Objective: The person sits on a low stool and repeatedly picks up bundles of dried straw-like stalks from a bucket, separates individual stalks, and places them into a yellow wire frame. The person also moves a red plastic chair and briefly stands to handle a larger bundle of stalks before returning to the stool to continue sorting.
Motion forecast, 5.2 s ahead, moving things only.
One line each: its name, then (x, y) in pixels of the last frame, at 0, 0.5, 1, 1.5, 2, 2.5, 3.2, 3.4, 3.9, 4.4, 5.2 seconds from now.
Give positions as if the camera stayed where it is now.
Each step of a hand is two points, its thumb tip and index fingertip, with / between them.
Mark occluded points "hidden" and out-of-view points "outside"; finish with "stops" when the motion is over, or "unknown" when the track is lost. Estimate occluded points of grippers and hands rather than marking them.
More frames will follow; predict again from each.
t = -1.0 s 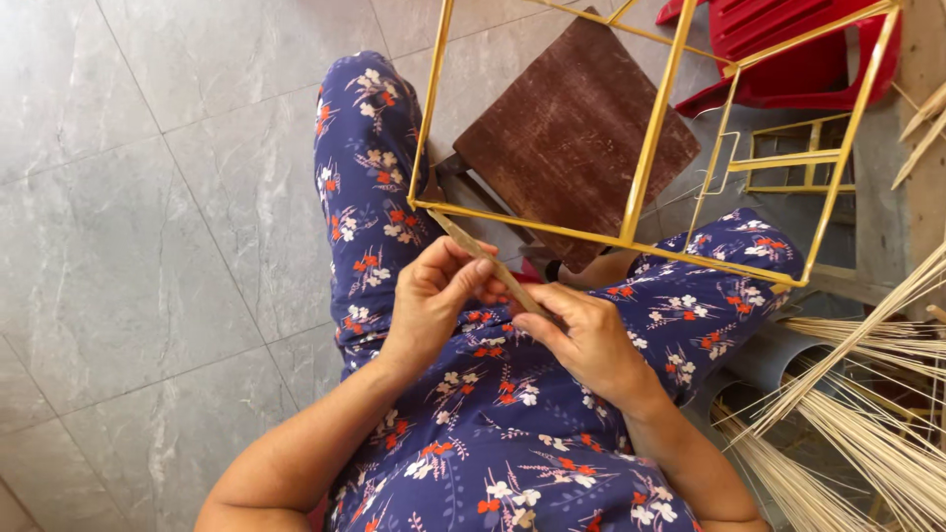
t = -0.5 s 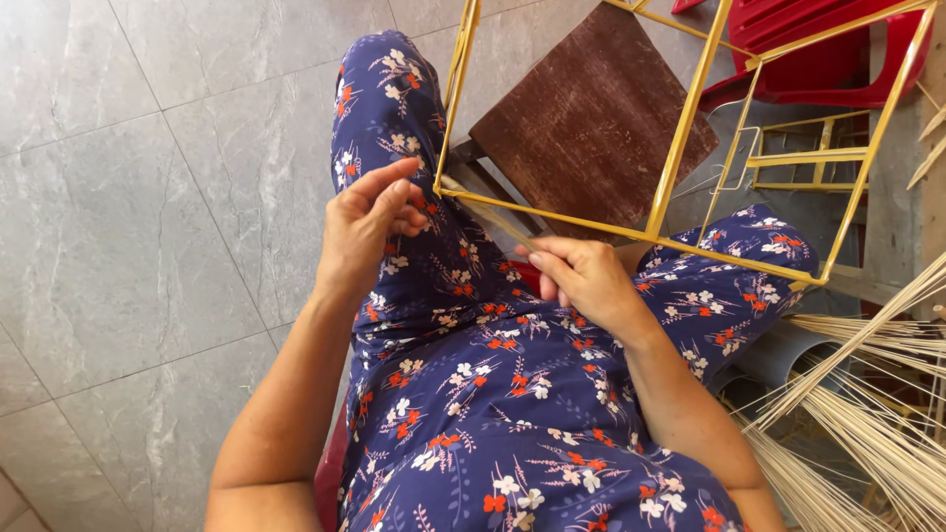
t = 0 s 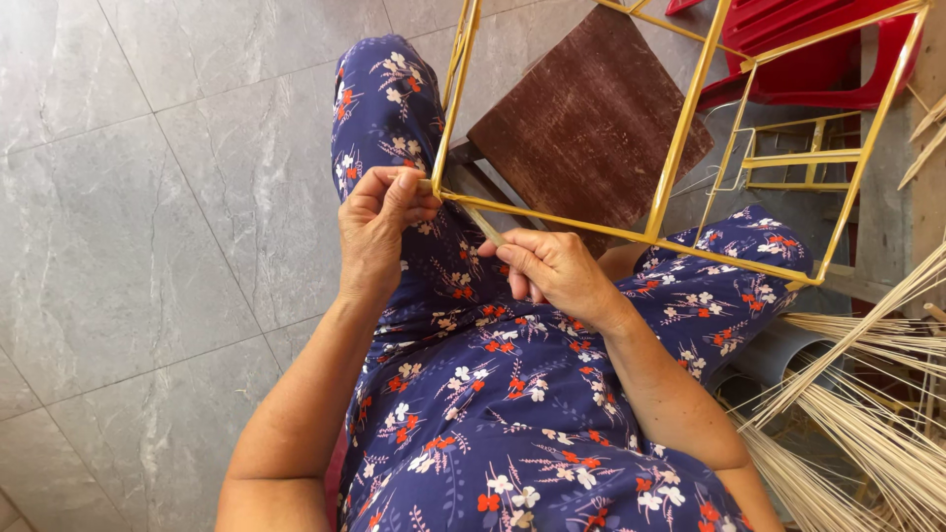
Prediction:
flat dried fiber strip: (483, 226) (433, 246) (423, 249) (526, 94) (483, 196) (524, 196) (461, 116) (462, 121) (444, 136) (441, 139) (459, 121)
yellow wire frame: (681, 121) (683, 126) (682, 123) (681, 122) (679, 121) (679, 126) (654, 124) (663, 123) (668, 127) (670, 126) (657, 130)
left hand: (407, 178)/(418, 180) (413, 214)/(423, 195) (440, 201)/(443, 190) (442, 210)/(449, 181) (437, 199)/(446, 186) (448, 211)/(450, 187) (405, 173)/(396, 182) (409, 171)/(399, 166) (416, 179)/(391, 118) (420, 184)/(393, 129) (415, 171)/(421, 168)
right hand: (503, 249)/(483, 255) (429, 293)/(418, 302) (417, 291)/(397, 304) (549, 66)/(494, 63) (469, 245)/(480, 192) (532, 165)/(506, 182) (911, 275)/(915, 261) (914, 311)/(924, 312) (887, 310)/(890, 318) (909, 329)/(915, 335) outside

